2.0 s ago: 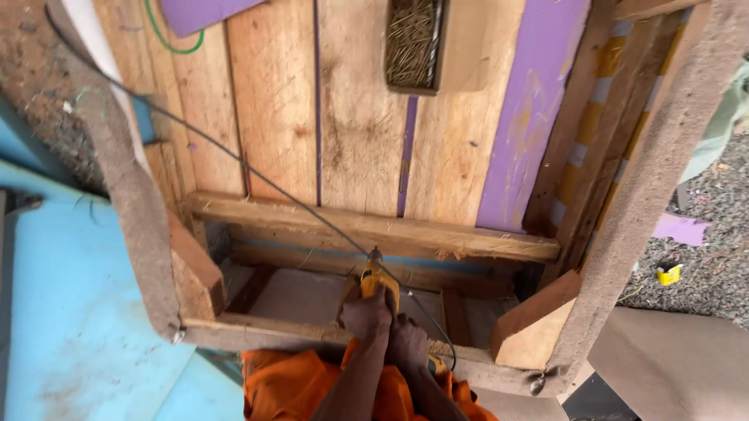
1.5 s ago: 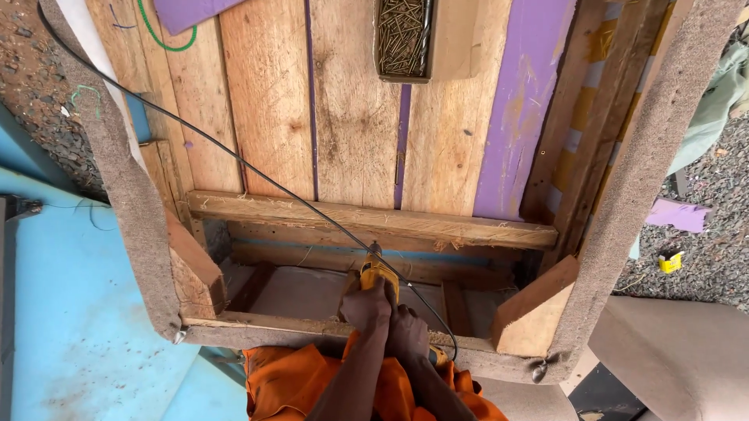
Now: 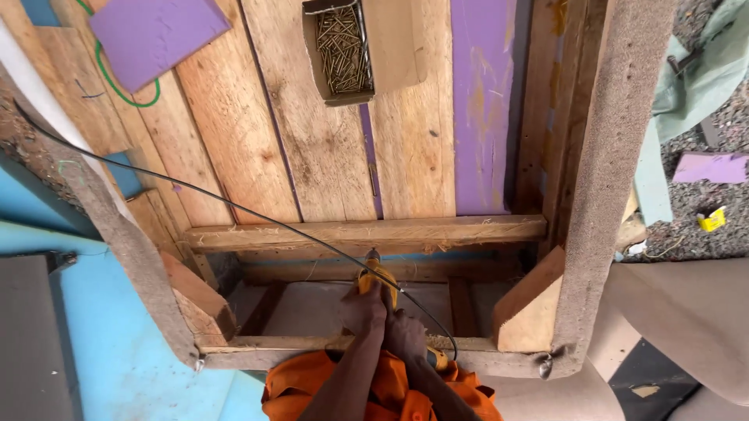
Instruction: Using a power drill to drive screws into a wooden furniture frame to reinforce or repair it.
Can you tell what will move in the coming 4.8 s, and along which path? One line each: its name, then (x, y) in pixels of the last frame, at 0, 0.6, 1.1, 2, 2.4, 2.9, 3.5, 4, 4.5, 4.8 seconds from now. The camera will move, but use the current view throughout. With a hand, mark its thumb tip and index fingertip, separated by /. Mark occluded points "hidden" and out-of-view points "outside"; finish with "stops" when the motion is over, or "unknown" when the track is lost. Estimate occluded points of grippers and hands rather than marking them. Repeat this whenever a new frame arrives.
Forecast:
yellow and black corded power drill: (379, 288) (379, 287) (375, 290) (380, 297) (382, 294) (374, 298) (387, 287) (373, 303) (378, 303) (394, 308)
left hand: (376, 282)/(375, 294) (376, 281)/(375, 294) (382, 283)/(375, 305) (380, 286)/(371, 303) (379, 286)/(371, 302) (373, 284)/(361, 300) (385, 286)/(374, 300) (366, 295)/(360, 295) (352, 285)/(350, 280) (367, 339)/(353, 335)
right hand: (386, 330)/(388, 293) (387, 326)/(388, 293) (384, 334)/(384, 323) (375, 339)/(377, 335) (373, 339)/(378, 336) (363, 344)/(380, 301) (376, 340)/(385, 314) (357, 341)/(376, 304) (359, 344)/(378, 304) (398, 331)/(408, 298)

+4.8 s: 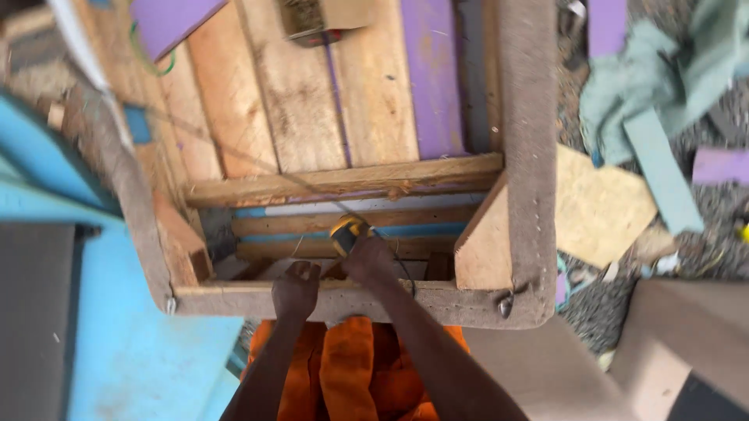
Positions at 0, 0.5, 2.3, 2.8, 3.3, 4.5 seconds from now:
yellow and black corded power drill: (349, 236) (349, 238) (382, 95) (377, 85) (370, 74) (362, 83)
left hand: (320, 264)/(311, 268) (312, 266)/(316, 279) (392, 222)/(395, 223) (271, 176)/(283, 187) (56, 10)/(109, 42) outside
right hand: (350, 257)/(365, 231) (356, 268)/(367, 241) (386, 126)/(393, 81) (380, 113)/(396, 60) (374, 99)/(380, 49) (367, 111)/(379, 65)

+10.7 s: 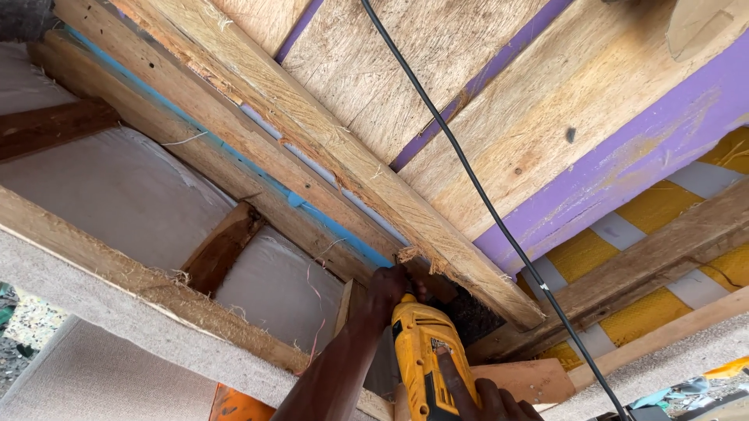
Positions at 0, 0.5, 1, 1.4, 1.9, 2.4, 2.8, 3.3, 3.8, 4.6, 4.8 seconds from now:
yellow and black corded power drill: (431, 363) (422, 368) (418, 368) (412, 361) (413, 352) (416, 325) (409, 359) (401, 340) (404, 349) (410, 337) (414, 340)
left hand: (404, 271)/(417, 277) (420, 306)/(413, 311) (409, 301)/(413, 310) (409, 295)/(411, 301) (404, 286)/(411, 295) (425, 326)/(420, 322) (391, 342)/(390, 371) (377, 321)/(365, 334) (379, 321)/(379, 340) (385, 327)/(396, 351) (392, 332)/(397, 355)
right hand: (441, 388)/(443, 345) (454, 400)/(432, 352) (456, 418)/(420, 353) outside/(413, 349) (448, 405)/(415, 339) (453, 403)/(440, 360) (419, 408)/(405, 346) (407, 394)/(398, 344) outside/(403, 360) (445, 396)/(418, 348) (449, 396)/(441, 389)

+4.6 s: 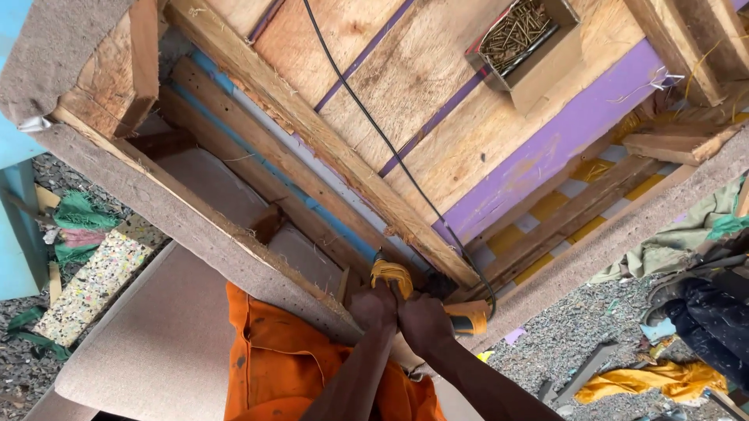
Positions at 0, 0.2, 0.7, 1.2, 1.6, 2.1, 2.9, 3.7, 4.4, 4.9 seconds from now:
left hand: (378, 277)/(384, 296) (382, 275)/(384, 293) (381, 276)/(382, 288) (386, 271)/(375, 273) (384, 275)/(377, 279) (385, 272)/(387, 272) (385, 279)/(392, 279) (377, 273)/(377, 301) (393, 271)/(391, 295) (387, 271)/(379, 290)
right hand: (414, 316)/(398, 288) (417, 318)/(412, 316) (415, 312)/(398, 278) (415, 312)/(411, 317) (388, 322)/(388, 290) (392, 314)/(389, 275) (387, 334)/(394, 276) (400, 309)/(390, 278) stops

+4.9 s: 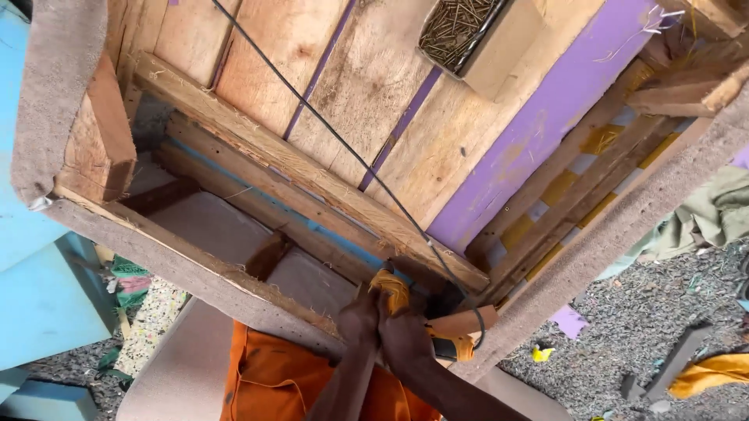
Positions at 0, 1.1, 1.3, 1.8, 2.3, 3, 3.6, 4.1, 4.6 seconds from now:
yellow and black corded power drill: (392, 296) (397, 291) (390, 293) (380, 294) (367, 291) (376, 298) (387, 306) (380, 306) (381, 307)
left hand: (380, 287)/(377, 307) (378, 287)/(382, 311) (371, 284)/(378, 304) (366, 290)/(374, 304) (322, 261)/(323, 262) (369, 283)/(360, 296) (389, 267)/(395, 279) (388, 272)/(387, 277) (389, 270)/(391, 285)
right hand: (395, 331)/(385, 292) (400, 324)/(391, 289) (399, 327)/(384, 294) (401, 326)/(385, 293) (342, 308)/(381, 274) (352, 349)/(368, 288) (363, 340)/(383, 293) (351, 342)/(376, 292) (354, 343)/(378, 294)

